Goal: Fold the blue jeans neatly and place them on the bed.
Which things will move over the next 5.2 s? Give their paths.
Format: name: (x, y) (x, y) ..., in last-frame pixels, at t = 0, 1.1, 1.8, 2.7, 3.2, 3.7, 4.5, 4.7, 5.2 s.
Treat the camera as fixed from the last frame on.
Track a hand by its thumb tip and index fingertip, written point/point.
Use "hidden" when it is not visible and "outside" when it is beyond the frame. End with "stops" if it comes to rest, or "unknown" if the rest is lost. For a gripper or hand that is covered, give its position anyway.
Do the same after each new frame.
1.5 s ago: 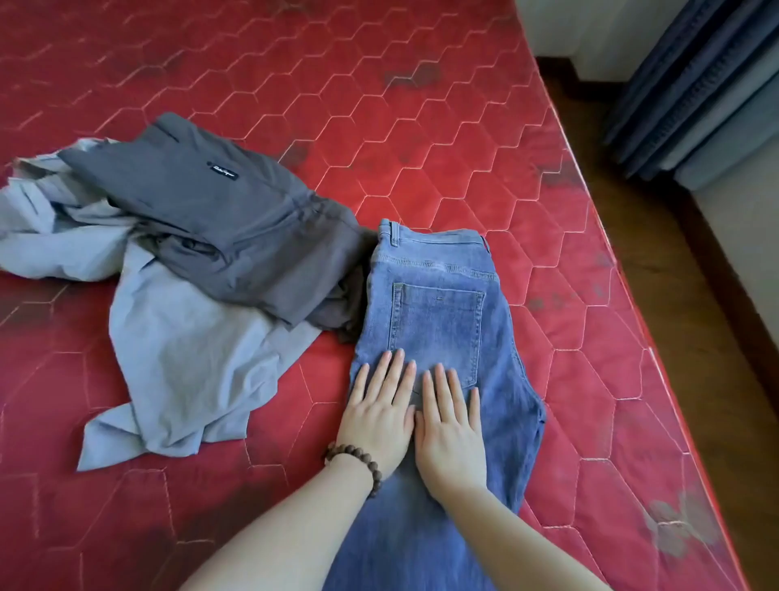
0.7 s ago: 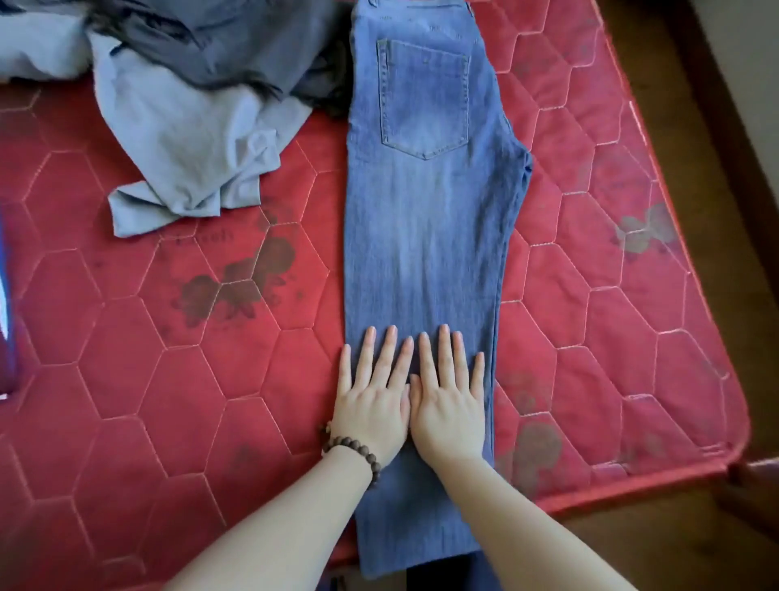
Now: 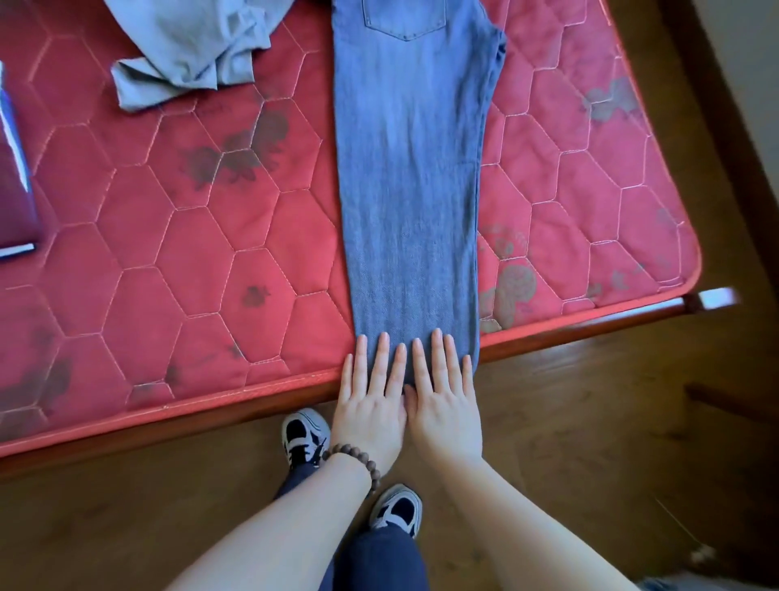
blue jeans: (410, 152) (407, 163) (411, 134) (409, 119) (416, 164) (418, 166) (420, 150) stops
left hand: (400, 391)/(395, 347) (364, 410)/(384, 388) (377, 178)/(384, 205) (372, 205)/(365, 228) (376, 302)/(370, 323) (372, 219)/(376, 219) (399, 221)/(394, 186) (397, 259)/(391, 215) (334, 278)/(378, 265)
right hand: (409, 383)/(422, 343) (480, 405)/(477, 368) (508, 182)/(494, 175) (454, 211)/(468, 229) (458, 300)/(467, 316) (446, 228)/(453, 228) (418, 218)/(421, 185) (414, 263)/(422, 223) (503, 293)/(458, 258)

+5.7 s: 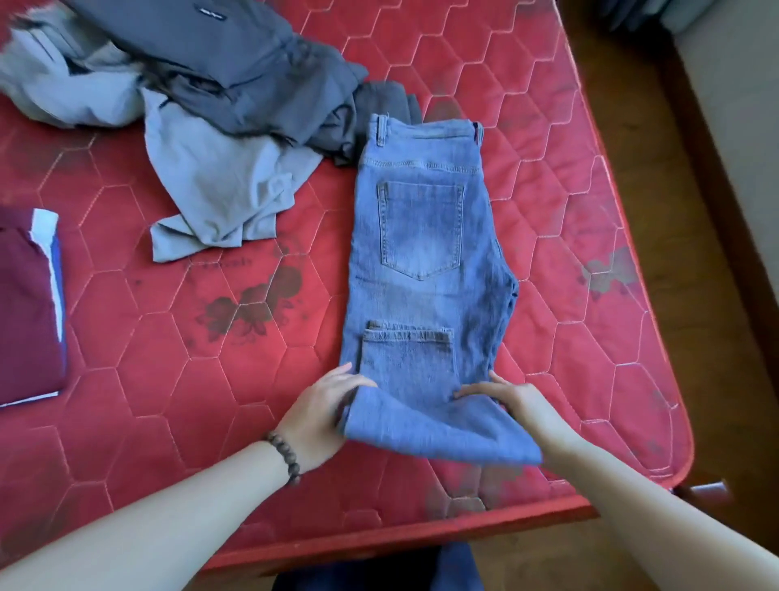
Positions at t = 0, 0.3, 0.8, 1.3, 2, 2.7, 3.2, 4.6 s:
blue jeans: (428, 299) (437, 222) (425, 228) (426, 227) (426, 264) (426, 264) (426, 264) (346, 352)
left hand: (354, 404)/(379, 394) (381, 210)/(371, 231) (375, 225)/(361, 241) (382, 195)/(364, 218) (407, 230)/(403, 199) (417, 336)/(419, 314) (410, 320)/(397, 282) (303, 342)/(279, 306)
right hand: (488, 416)/(454, 406) (490, 231)/(497, 248) (468, 226)/(478, 241) (460, 203)/(481, 205) (418, 232)/(418, 202) (430, 338)/(423, 310) (452, 314)/(458, 283) (375, 335)/(377, 295)

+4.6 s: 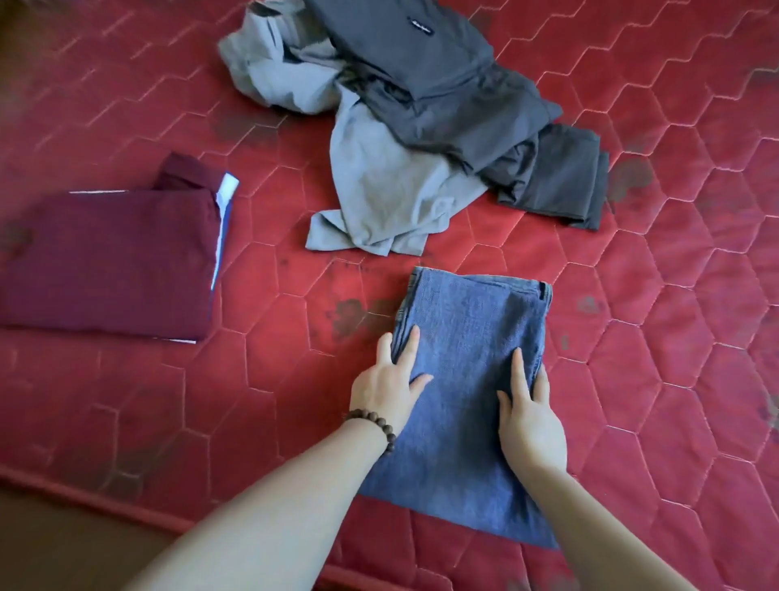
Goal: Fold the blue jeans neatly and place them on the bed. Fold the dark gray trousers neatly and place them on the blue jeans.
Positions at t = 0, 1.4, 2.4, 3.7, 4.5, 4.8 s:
blue jeans: (465, 396) (267, 301) stops
dark gray trousers: (456, 91) (456, 91) (484, 145) (512, 390) (433, 390) hidden
left hand: (425, 371)/(411, 325) (435, 233)/(411, 174) (499, 243)/(488, 253) (496, 350)/(465, 298) (400, 90)/(410, 86) unknown
right hand: (502, 390)/(517, 349) (475, 262)/(499, 216) (544, 280)/(549, 282) (519, 333)/(536, 314) (488, 149)/(507, 141) unknown

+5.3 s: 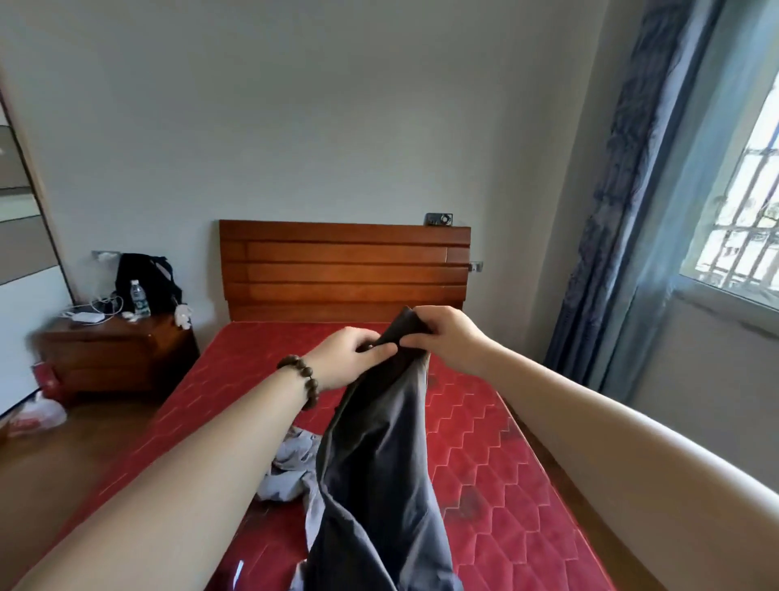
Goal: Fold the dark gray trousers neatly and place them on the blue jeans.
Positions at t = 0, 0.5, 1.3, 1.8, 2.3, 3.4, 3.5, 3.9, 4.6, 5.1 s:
dark gray trousers: (377, 487) (449, 398) (416, 387) (452, 359) (488, 351) (495, 332) (495, 330) (473, 351) (549, 460) outside
left hand: (400, 345)/(394, 361) (435, 193)/(424, 218) (342, 144)/(338, 172) (305, 170)/(325, 185) (434, 153)/(455, 186) (461, 165)/(449, 139) (455, 161)/(453, 140) (439, 170)/(438, 165) (532, 305)/(521, 312) outside
right hand: (401, 341)/(407, 339) (473, 289)/(474, 254) (556, 358)/(549, 352) (647, 194)/(620, 208) (557, 161)/(539, 184) (525, 151)/(550, 163) (521, 156)/(542, 169) (453, 188)/(476, 183) (648, 146)/(634, 121) unknown

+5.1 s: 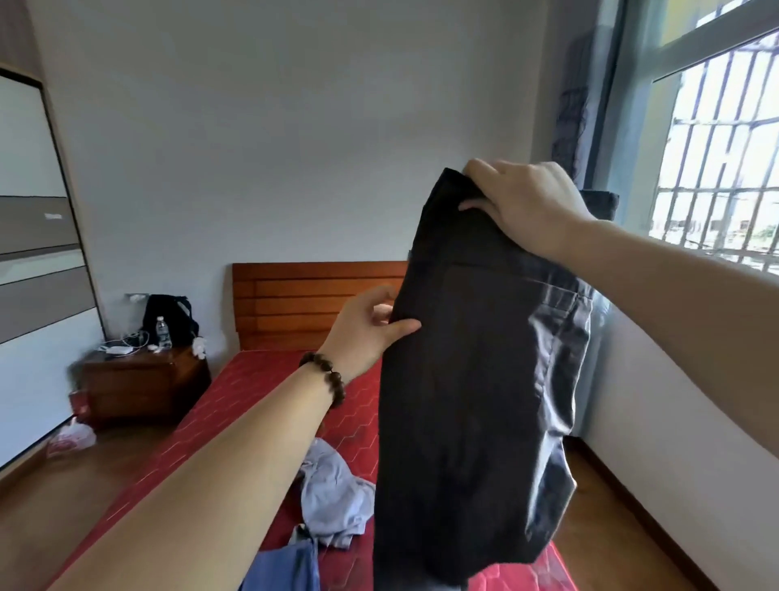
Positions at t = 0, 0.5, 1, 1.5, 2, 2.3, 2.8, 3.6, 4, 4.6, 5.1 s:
dark gray trousers: (475, 402) (450, 555) outside outside outside outside (491, 554) outside outside (463, 555) outside
left hand: (423, 317)/(422, 298) (415, 439)/(434, 407) (418, 531)/(427, 508) (443, 428)/(443, 409) (470, 418)/(466, 377) (479, 363)/(465, 362) (491, 353)/(483, 347) (410, 480)/(420, 467) (406, 485)/(412, 470) (423, 438)/(426, 424) (403, 455)/(405, 446)
right hand: (457, 190)/(474, 176) (429, 273)/(455, 253) (431, 339)/(456, 321) (425, 420)/(454, 409) (476, 391)/(487, 380) (478, 428)/(483, 397) (553, 534)/(551, 508) (497, 446)/(494, 432) (502, 502)/(490, 474) (529, 413)/(511, 387) (515, 461)/(510, 438)

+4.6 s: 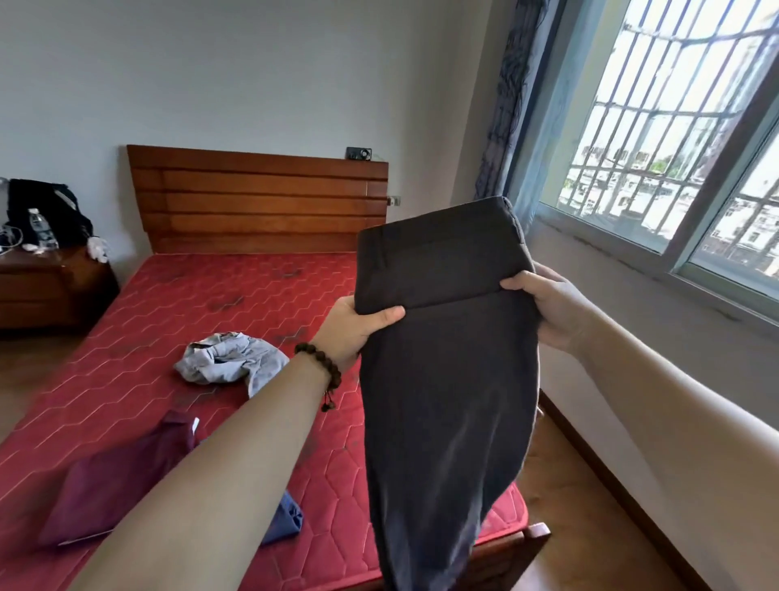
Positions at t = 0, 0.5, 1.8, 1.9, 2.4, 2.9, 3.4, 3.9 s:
dark gray trousers: (448, 396) (427, 434) (379, 424) (377, 421) (371, 454) stops
left hand: (402, 311)/(401, 301) (378, 330)/(379, 322) (349, 325)/(345, 328) (346, 326)/(339, 330) (340, 386)/(326, 395) (341, 374)/(332, 374) (356, 377)/(351, 378) (354, 366)/(345, 356)
right hand: (500, 286)/(485, 264) (479, 330)/(473, 313) (401, 326)/(404, 325) (396, 327)/(400, 328) (382, 382)/(396, 379) (383, 373)/(386, 372) (369, 379)/(371, 377) (359, 365)/(361, 355)

